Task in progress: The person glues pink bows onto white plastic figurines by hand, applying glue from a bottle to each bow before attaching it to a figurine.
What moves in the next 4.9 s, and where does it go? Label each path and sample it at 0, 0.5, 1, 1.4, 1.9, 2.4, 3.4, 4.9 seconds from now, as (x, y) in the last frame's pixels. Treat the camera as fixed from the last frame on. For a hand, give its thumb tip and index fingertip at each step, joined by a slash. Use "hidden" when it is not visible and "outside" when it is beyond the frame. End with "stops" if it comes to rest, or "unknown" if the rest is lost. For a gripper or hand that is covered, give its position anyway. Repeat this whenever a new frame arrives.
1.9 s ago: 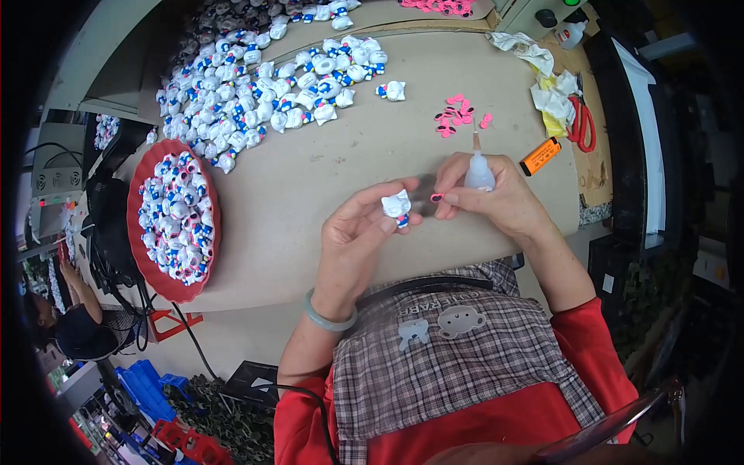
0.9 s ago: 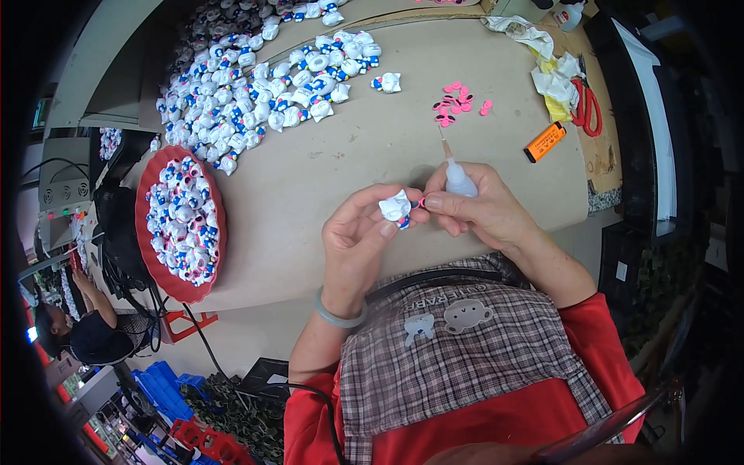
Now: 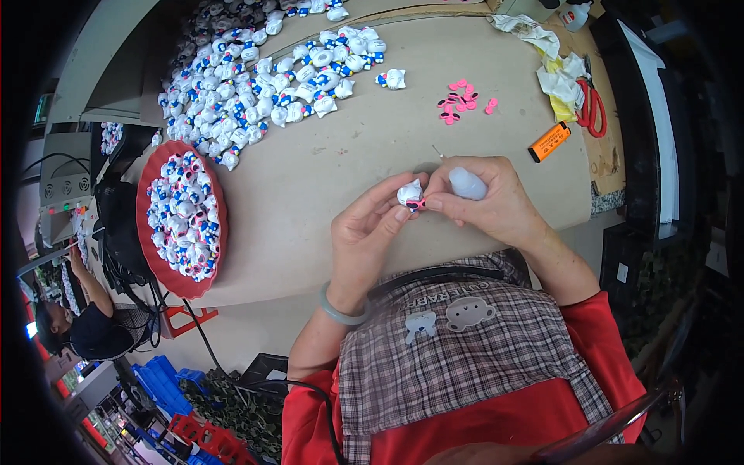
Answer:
translucent glue bottle: (466, 184) (463, 193) (459, 201) (454, 193) (474, 176) (477, 174) (486, 173) (483, 166)
white and blue cat figurine: (410, 196) (409, 197) (405, 202) (403, 202) (392, 203) (318, 200) hidden hidden
white and blue cat figurine: (392, 79) (392, 79) (392, 79) (392, 79) (392, 79) (392, 79) (401, 95) hidden
small pink and black bow: (416, 203) (414, 204) (410, 210) (402, 207) (392, 203) hidden hidden hidden
left hand: (408, 209)/(404, 173) (415, 212)/(412, 177) (411, 212)/(409, 188) (408, 208)/(408, 191) (377, 207)/(393, 172) (321, 207)/(324, 180) (399, 109)/(406, 84) unknown
right hand: (431, 203)/(434, 201) (428, 198)/(435, 193) (420, 207)/(434, 199) (416, 202)/(431, 196) (438, 190)/(442, 188) (445, 186)/(449, 186) (456, 190)/(454, 179) (478, 167)/(483, 123)

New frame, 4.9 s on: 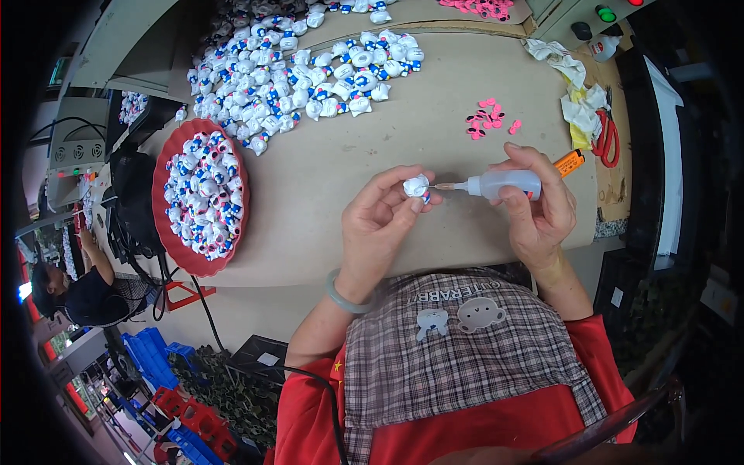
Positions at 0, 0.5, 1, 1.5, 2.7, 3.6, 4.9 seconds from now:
translucent glue bottle: (505, 185) (496, 187) (499, 184) (502, 184) (514, 174) (541, 136) (504, 184)
white and blue cat figurine: hidden (415, 185) (414, 186) (416, 189) (414, 183) hidden (443, 194)
small pink and black bow: (515, 127) (515, 127) (515, 127) (515, 127) (515, 127) (516, 126) (452, 203)
right hand: (500, 186)/(509, 146) (486, 191)/(498, 151) (489, 186)/(504, 148) (494, 186)/(505, 149) (505, 174)/(516, 142) (527, 133)/(529, 124) (466, 201)/(474, 186)

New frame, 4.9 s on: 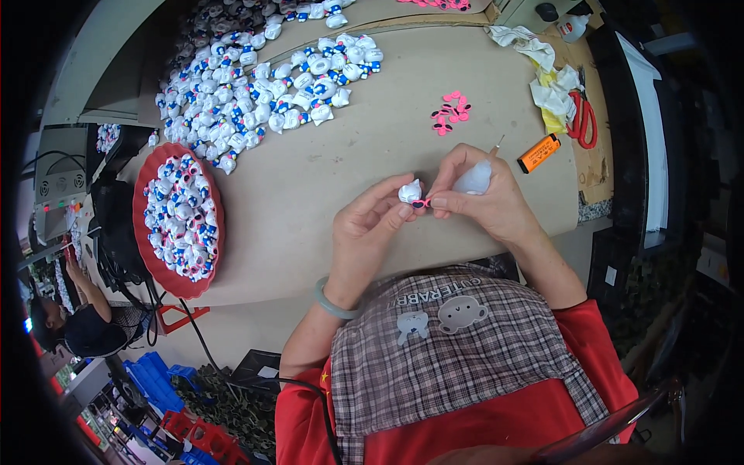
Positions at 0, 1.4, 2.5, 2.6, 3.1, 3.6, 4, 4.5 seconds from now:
translucent glue bottle: (474, 179) (468, 202) (468, 181) (462, 182) (478, 170) (484, 161) (480, 164) (479, 156)
white and blue cat figurine: (412, 195) (415, 198) (375, 189) (358, 186) hidden hidden hidden hidden
white and blue cat figurine: (320, 114) (320, 114) (320, 114) (320, 114) (320, 114) (323, 115) (334, 144) (368, 175)
small pink and black bow: (422, 203) (417, 205) (373, 190) (357, 185) hidden hidden hidden hidden
left hand: (408, 206)/(408, 176) (415, 208)/(420, 182) (352, 188)/(373, 166) (338, 185)/(359, 163) (180, 220)/(162, 199) (324, 126)/(323, 109) (338, 153)/(336, 139) (352, 179)/(363, 161)
right hand: (436, 200)/(443, 184) (427, 205)/(441, 193) (429, 191)/(435, 179) (427, 193)/(431, 181) (454, 178)/(447, 135) (463, 167)/(456, 128) (475, 166)/(466, 142) (474, 158)/(469, 133)

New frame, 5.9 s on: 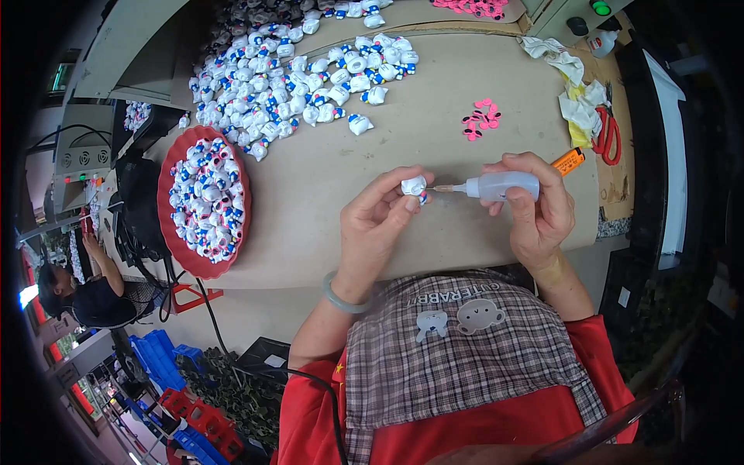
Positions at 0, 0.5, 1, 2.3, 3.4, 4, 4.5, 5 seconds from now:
translucent glue bottle: (503, 186) (500, 184) hidden hidden (532, 145) (496, 152) (482, 155) (507, 156)
white and blue cat figurine: (415, 188) (419, 189) (415, 188) (415, 190) (412, 191) (404, 192) (396, 189) (404, 191)
small pink and black bow: hidden hidden hidden hidden (470, 132) (467, 141) (466, 147) (464, 156)
left hand: (417, 202)/(417, 168) (418, 199)/(420, 167) (413, 196)/(419, 166) (410, 198)/(420, 170) (408, 201)/(416, 170) (401, 201)/(408, 171) (392, 199)/(397, 167) (399, 200)/(404, 168)

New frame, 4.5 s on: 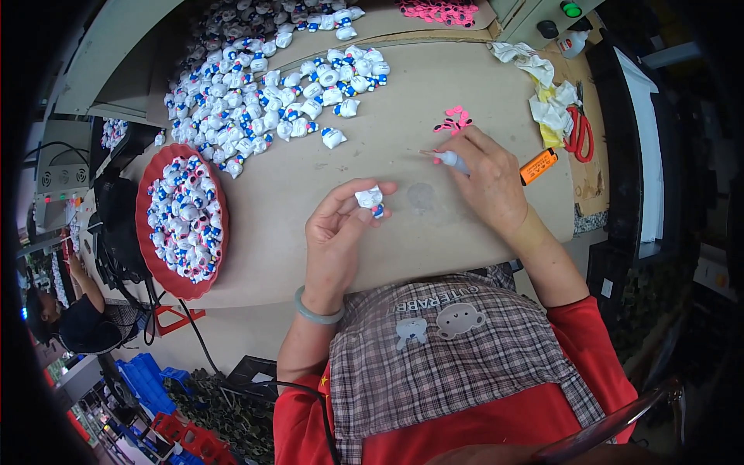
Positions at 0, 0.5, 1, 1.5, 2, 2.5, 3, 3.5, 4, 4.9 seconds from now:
translucent glue bottle: (455, 162) (480, 162) (469, 189) (461, 195) (460, 199) (453, 210) (452, 201) (469, 193) (465, 189) (478, 190)
white and blue cat figurine: (371, 201) (379, 202) (403, 205) (407, 206) (409, 207) (407, 211) (403, 207) (382, 208) (346, 199) hidden
small pink and black bow: (438, 155) (437, 164) (422, 206) (412, 215) (412, 212) (410, 219) (405, 214) (381, 210) hidden hidden
left hand: (367, 211)/(371, 179) (375, 211)/(378, 179) (401, 218)/(402, 186) (405, 219)/(404, 186) (410, 222)/(410, 191) (412, 222)/(413, 200) (400, 217)/(404, 193) (361, 205)/(383, 184) (339, 197)/(348, 181) (328, 151)/(339, 133)
right hand: (452, 163)/(452, 154) (451, 167)/(448, 159) (435, 205)/(435, 196) (426, 210)/(437, 194) (425, 207)/(441, 193) (421, 213)/(443, 196) (419, 210)/(436, 191) (435, 205)/(445, 197) (437, 202)/(445, 196) (448, 200)/(458, 195)

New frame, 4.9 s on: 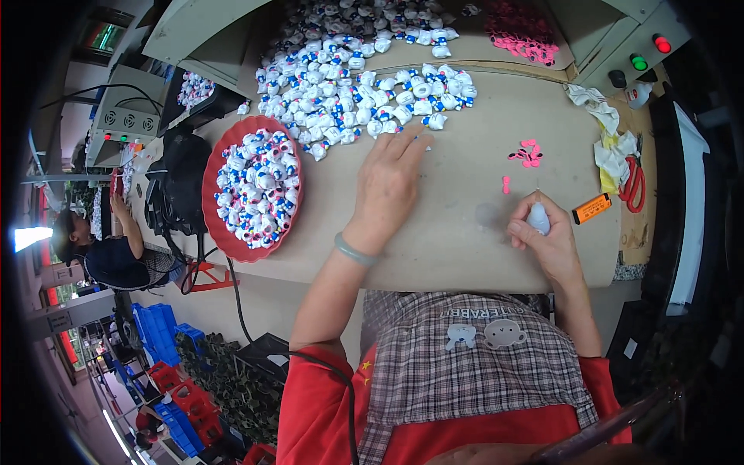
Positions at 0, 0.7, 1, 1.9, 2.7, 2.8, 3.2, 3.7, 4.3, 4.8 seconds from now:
white and blue cat figurine: (424, 144) (455, 209) (457, 215) stops
left hand: (413, 156)/(427, 142) (453, 213)/(464, 187) (461, 223)/(462, 197) (461, 223)/(463, 197) (461, 219)/(464, 193) (462, 219)/(465, 193) (459, 218)/(466, 194) stops
right hand: (511, 223)/(520, 220) (530, 214)/(532, 194) (543, 211)/(553, 184) (528, 219)/(540, 194) unknown

